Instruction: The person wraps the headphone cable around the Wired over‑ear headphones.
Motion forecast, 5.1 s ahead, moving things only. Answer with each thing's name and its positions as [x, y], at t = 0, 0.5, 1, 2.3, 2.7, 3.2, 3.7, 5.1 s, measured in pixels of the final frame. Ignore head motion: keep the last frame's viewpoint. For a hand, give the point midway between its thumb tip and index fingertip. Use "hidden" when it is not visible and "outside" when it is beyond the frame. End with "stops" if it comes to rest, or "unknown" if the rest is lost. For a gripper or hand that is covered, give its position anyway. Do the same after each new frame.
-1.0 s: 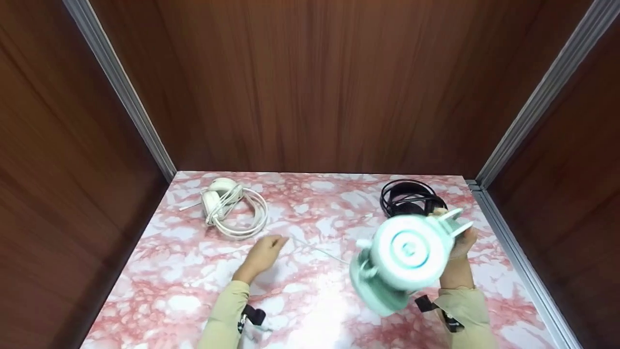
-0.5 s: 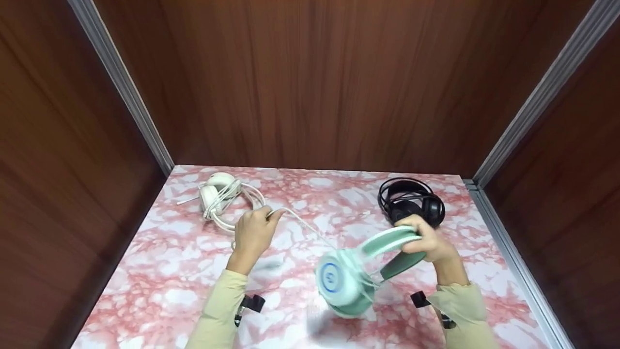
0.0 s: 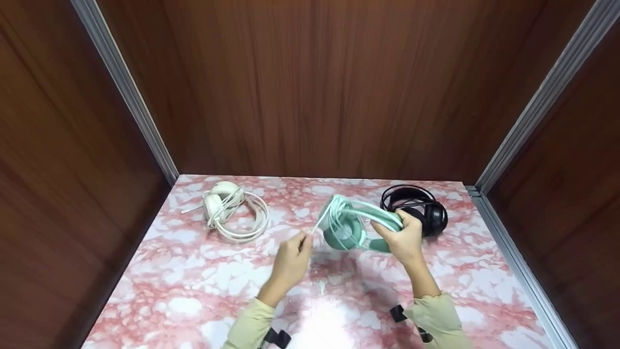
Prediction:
mint green wired over-ear headphones: [356, 224] [360, 216] [359, 209] [354, 290] [344, 273] [346, 273] [351, 276] [306, 219]
left hand: [315, 240] [320, 260] [324, 272] [319, 254] [318, 243] [326, 247] [334, 259] [291, 220]
right hand: [385, 222] [398, 222] [411, 220] [398, 250] [392, 248] [381, 247] [368, 238] [340, 275]

